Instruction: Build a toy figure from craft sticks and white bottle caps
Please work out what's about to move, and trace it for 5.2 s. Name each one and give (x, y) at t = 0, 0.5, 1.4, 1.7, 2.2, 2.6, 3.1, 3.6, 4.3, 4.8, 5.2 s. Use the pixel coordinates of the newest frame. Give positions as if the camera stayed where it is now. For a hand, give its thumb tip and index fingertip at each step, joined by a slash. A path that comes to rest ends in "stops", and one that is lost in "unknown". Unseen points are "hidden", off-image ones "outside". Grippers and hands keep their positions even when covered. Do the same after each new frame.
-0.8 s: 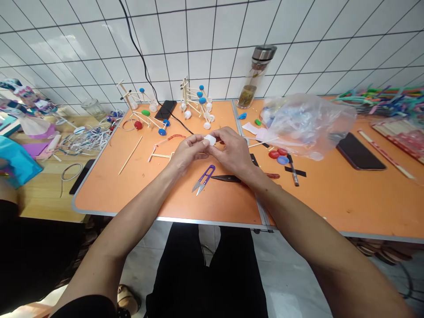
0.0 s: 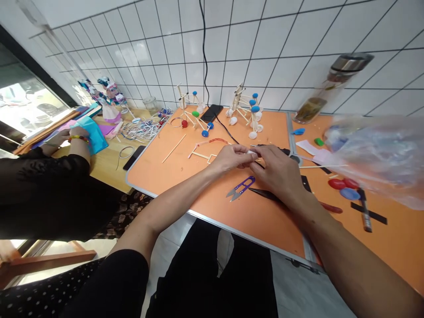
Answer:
white bottle cap wheel: (252, 154) (253, 154) hidden hidden (252, 155) (253, 154) (246, 159) (241, 163) (240, 166) (244, 169) (245, 172)
forked wooden stick frame with T-handle: (204, 156) (204, 156) (204, 156) (204, 156) (204, 156) (204, 156) (206, 158) (206, 159) (226, 161) (233, 161) (239, 160)
left hand: (266, 158)/(252, 158) (264, 157)/(251, 158) (262, 159)/(252, 158) (258, 160)/(249, 159) (253, 151)/(243, 146) (204, 148)/(206, 146) (189, 154)/(187, 154) (188, 154)/(187, 155) (208, 146)/(204, 146) (217, 144)/(213, 144) (227, 144)/(219, 142)
right hand: (252, 159)/(248, 153) (251, 159)/(248, 154) (252, 161)/(245, 156) (249, 162)/(243, 158) (252, 159)/(248, 153) (254, 158)/(251, 151) (248, 161)/(245, 154) (243, 166)/(241, 160) (243, 169)/(240, 165) (239, 167)/(236, 161) (239, 164)/(237, 167)

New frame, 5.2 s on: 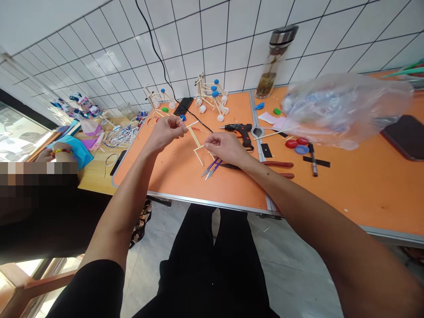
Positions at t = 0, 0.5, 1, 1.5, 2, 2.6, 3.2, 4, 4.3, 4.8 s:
white bottle cap wheel: (212, 152) (212, 155) (212, 155) (212, 154) (212, 155) (215, 136) (217, 126) stops
forked wooden stick frame with T-handle: (196, 140) (199, 136) (192, 136) (177, 127) (183, 118) (186, 117) (185, 115) (190, 115) stops
left hand: (189, 130)/(183, 130) (194, 129)/(189, 133) (204, 138)/(197, 145) (185, 126)/(184, 132) (193, 117)/(191, 122) (195, 116)/(193, 118) (199, 113)/(197, 115) (203, 113)/(200, 115) stops
right hand: (206, 146)/(206, 149) (207, 143)/(209, 146) (208, 138)/(211, 145) (209, 155)/(212, 148) (212, 156)/(213, 154) (211, 139)/(213, 138) (215, 125)/(217, 124) (215, 124)/(219, 124) stops

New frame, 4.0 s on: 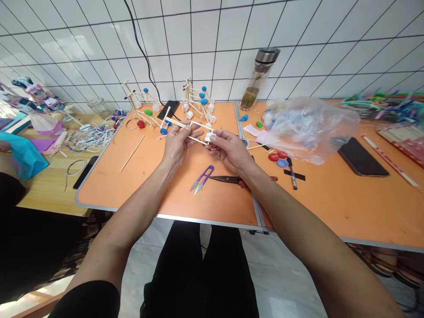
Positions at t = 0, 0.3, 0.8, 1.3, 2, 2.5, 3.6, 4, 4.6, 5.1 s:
left hand: (193, 122)/(189, 123) (194, 122)/(190, 122) (195, 122)/(190, 125) (200, 124)/(197, 126) (200, 124)/(198, 128) (200, 123)/(198, 129) stops

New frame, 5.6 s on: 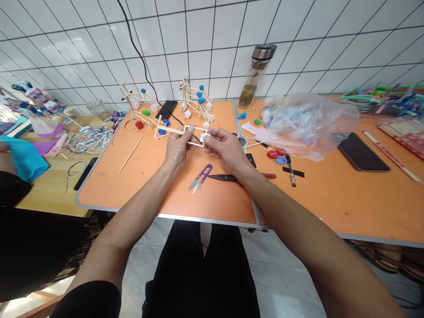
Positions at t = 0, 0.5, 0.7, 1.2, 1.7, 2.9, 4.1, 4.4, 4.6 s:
white bottle cap wheel: (204, 138) (204, 138) (204, 138) (204, 138) (203, 139) (208, 133) (200, 157) stops
forked wooden stick frame with T-handle: (179, 132) (179, 132) (179, 132) (179, 132) (179, 131) (186, 126) (182, 122) (181, 123) (187, 124)
left hand: (198, 122)/(194, 131) (199, 123)/(194, 132) (199, 122)/(195, 132) (199, 121)/(194, 132) (199, 121)/(194, 132) (200, 130)/(198, 128) (194, 124)/(192, 134) (193, 123)/(190, 133) (203, 128)/(194, 140)
right hand: (202, 137)/(205, 135) (202, 137)/(205, 135) (201, 137)/(206, 135) (201, 137)/(205, 134) (201, 138)/(204, 130) (207, 132)/(210, 126) (201, 157)/(197, 154) (202, 153)/(200, 148) (201, 142)/(203, 144)

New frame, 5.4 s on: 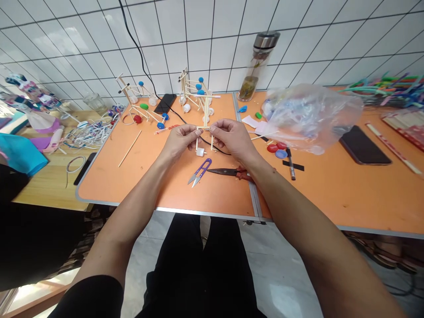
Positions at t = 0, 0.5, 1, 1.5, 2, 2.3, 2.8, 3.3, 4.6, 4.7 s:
white bottle cap wheel: (200, 152) (200, 152) (200, 152) (199, 138) (199, 133) stops
forked wooden stick frame with T-handle: (205, 121) (222, 119) (228, 116) (233, 113) (229, 116) (229, 116) (227, 117) stops
left hand: (209, 130)/(199, 137) (197, 132)/(197, 133) (201, 157)/(201, 152) (206, 148)/(200, 140) (205, 140)/(203, 134) (210, 137)/(206, 134) (211, 137)/(208, 136) (210, 132)/(206, 136) stops
right hand: (205, 127)/(212, 132) (211, 121)/(220, 132) (216, 115)/(227, 127) (222, 108)/(230, 121) (216, 113)/(224, 121) (218, 111)/(224, 119) (214, 115)/(222, 120) stops

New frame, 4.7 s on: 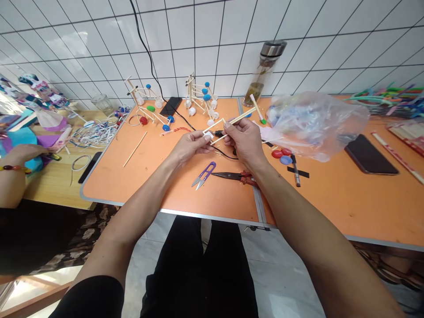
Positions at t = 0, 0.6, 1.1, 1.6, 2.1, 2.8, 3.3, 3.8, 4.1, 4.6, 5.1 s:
white bottle cap wheel: (208, 136) (208, 136) (208, 135) (207, 136) (210, 137) (216, 142) (215, 139) stops
forked wooden stick frame with T-handle: (233, 122) (232, 122) (233, 121) (233, 122) (233, 121) (237, 127) (236, 127) (242, 125) stops
left hand: (217, 135)/(213, 137) (216, 135)/(213, 136) (215, 132)/(213, 135) (205, 129)/(213, 133) (210, 129)/(214, 135) (220, 134)/(218, 144) (222, 138)/(218, 139) (222, 138)/(218, 138) stops

